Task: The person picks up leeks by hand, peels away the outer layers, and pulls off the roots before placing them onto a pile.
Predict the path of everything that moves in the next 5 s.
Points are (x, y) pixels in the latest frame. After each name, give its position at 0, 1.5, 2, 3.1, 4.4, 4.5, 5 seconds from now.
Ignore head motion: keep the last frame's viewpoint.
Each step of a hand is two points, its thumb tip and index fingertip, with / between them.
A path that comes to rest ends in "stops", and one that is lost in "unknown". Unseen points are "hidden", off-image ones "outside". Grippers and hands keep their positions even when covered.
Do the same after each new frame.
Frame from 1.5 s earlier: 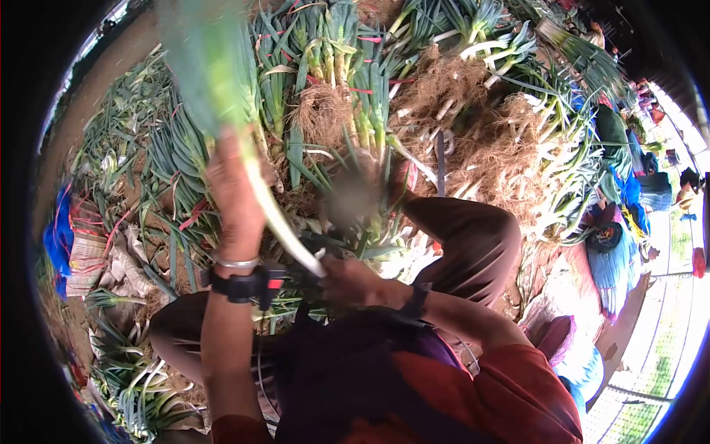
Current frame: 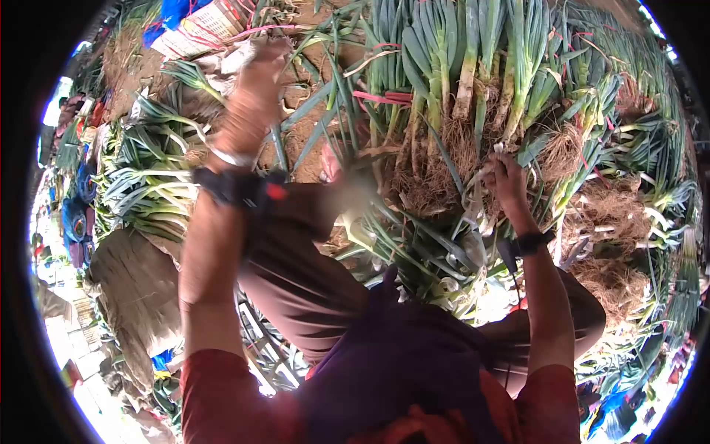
leek: (519, 94) (529, 157) (573, 150) (534, 126) (488, 125) (514, 135) (565, 123)
left hand: (277, 68)/(280, 45) (538, 169)/(534, 157) (583, 193)/(584, 167) (557, 197)/(549, 139) (550, 309)/(544, 293) (549, 333)/(551, 312) (609, 233)/(602, 217)
right hand: (491, 161)/(488, 154) (501, 272)/(509, 266) (521, 305)/(536, 288) (496, 265)/(510, 246) (482, 282)/(486, 266) (498, 298)/(499, 282) (508, 291)/(509, 283)

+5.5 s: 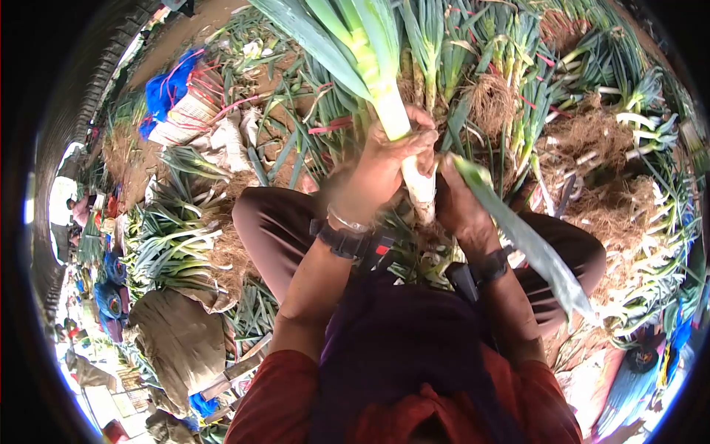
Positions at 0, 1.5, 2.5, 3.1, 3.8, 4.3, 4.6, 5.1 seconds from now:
leek: (385, 98) (314, 111) (340, 103) (325, 87) (496, 102) (639, 96) hidden hidden
leek: hidden hidden hidden hidden hidden hidden (415, 56) (391, 69)
left hand: (432, 135)/(430, 124) (285, 90)/(321, 77) (355, 89)/(349, 96) (362, 90)/(346, 87) (511, 156)/(506, 103) (412, 127)/(417, 122) (376, 105)/(380, 102) (361, 109)/(368, 108)
right hand: (437, 174)/(431, 166) (377, 204)/(388, 190) (406, 140)/(407, 141) (421, 202)/(419, 178) (437, 224)/(441, 203) (615, 114)/(616, 111) (472, 113)/(470, 112) (402, 145)/(409, 146)

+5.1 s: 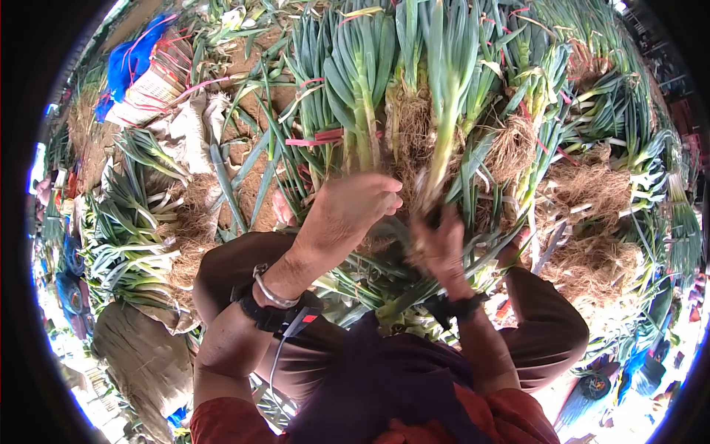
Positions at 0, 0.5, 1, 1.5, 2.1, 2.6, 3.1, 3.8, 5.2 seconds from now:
leek: (446, 128) (520, 281) (519, 380) (500, 419) (361, 399) (325, 344) (335, 306) (324, 281) (264, 275)
left hand: (395, 200)/(401, 190) (432, 195)/(434, 194) (458, 252)/(469, 236) (380, 324)/(441, 269) (375, 299)/(387, 243) (303, 268)/(355, 234) (294, 195)/(322, 169) (261, 203)/(323, 153) (208, 208)/(251, 183)
right hand: (418, 211)/(424, 211) (420, 315)/(417, 311) (427, 367)/(431, 363) (425, 373)/(429, 365) (402, 337)/(395, 294) (382, 286)/(379, 266) (368, 324)/(379, 296) (461, 333)/(465, 332) (419, 309)/(414, 297)

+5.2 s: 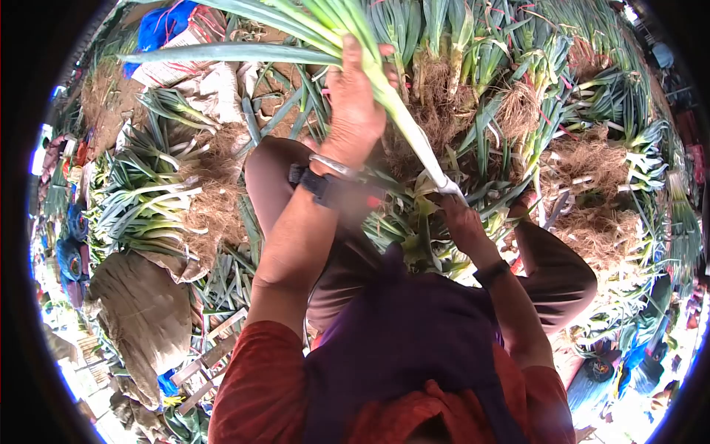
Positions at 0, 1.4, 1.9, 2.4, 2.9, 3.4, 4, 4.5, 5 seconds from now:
leek: (372, 72) (377, 81) (502, 106) (493, 112) (458, 68) (323, 49) (346, 68) (322, 63) (307, 68)
left hand: (338, 33)/(361, 38) (382, 40)/(423, 34) (495, 89)/(503, 91) (518, 98)/(532, 106) (429, 44)/(478, 82) (292, 8)/(344, 15) (345, 36)/(347, 47) (285, 33)/(304, 38) (269, 44)/(295, 45)
right hand: (448, 218)/(443, 206) (440, 177)/(438, 167) (506, 185)/(506, 189) (486, 195)/(484, 187) (443, 223)/(444, 215) (432, 196)/(419, 181) (457, 254)/(459, 250) (498, 237)/(497, 221) (412, 151)/(413, 144)

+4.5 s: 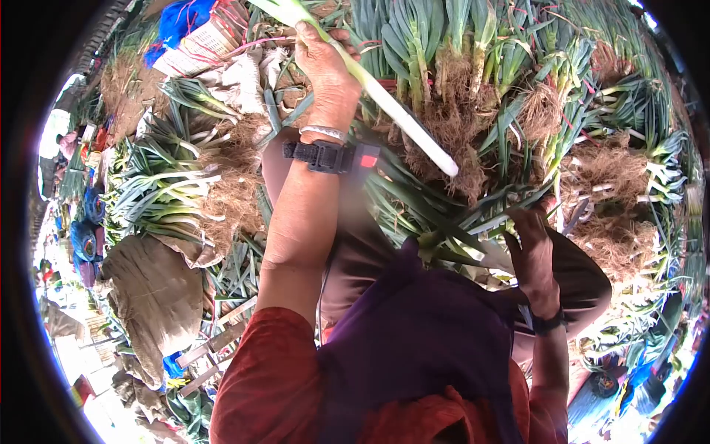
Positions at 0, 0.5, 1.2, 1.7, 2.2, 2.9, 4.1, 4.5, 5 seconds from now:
leek: (338, 53) (322, 57) (327, 72) (282, 87) (271, 92) (296, 72) hidden hidden hidden
leek: hidden hidden hidden hidden hidden hidden (479, 53) (482, 44) (495, 80)
left hand: (303, 24)/(321, 29) (286, 34)/(312, 35) (295, 33)/(327, 38) (218, 86)/(264, 72) (212, 95)/(251, 77) (275, 58)/(299, 59) (351, 62)/(355, 39) (439, 54)/(446, 59) (460, 71)/(463, 82)
right hand: (508, 232)/(507, 215) (423, 138)/(423, 132) (437, 156)/(431, 162) (485, 161)/(481, 153) (491, 191)/(495, 179) (477, 197)/(480, 178) (485, 103)/(484, 104) (480, 77)/(482, 80) (456, 156)/(455, 155)

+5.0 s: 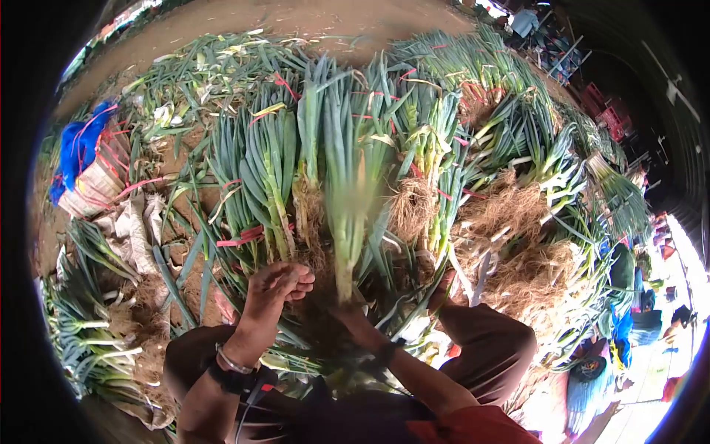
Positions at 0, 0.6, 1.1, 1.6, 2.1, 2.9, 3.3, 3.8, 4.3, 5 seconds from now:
leek: (346, 216) (347, 307) (227, 279) (207, 265) (268, 254) (202, 264) (246, 274) (248, 279) (250, 268) (298, 278)
left hand: (292, 270)/(301, 271) (323, 284)/(328, 265) (197, 257)/(216, 229) (227, 277)/(232, 249) (233, 285)/(244, 258) (151, 242)/(167, 223) (262, 301)/(252, 259) (273, 301)/(250, 258) (265, 255)/(254, 247) (305, 275)/(301, 262)
right hand: (331, 305)/(331, 299) (361, 365)/(363, 359) (320, 373)/(319, 357) (279, 317)/(272, 295) (327, 304)/(324, 296) (322, 330)/(318, 311) (309, 364)/(314, 357) (315, 366)/(318, 355) (312, 386)/(308, 366) (336, 355)/(343, 348)

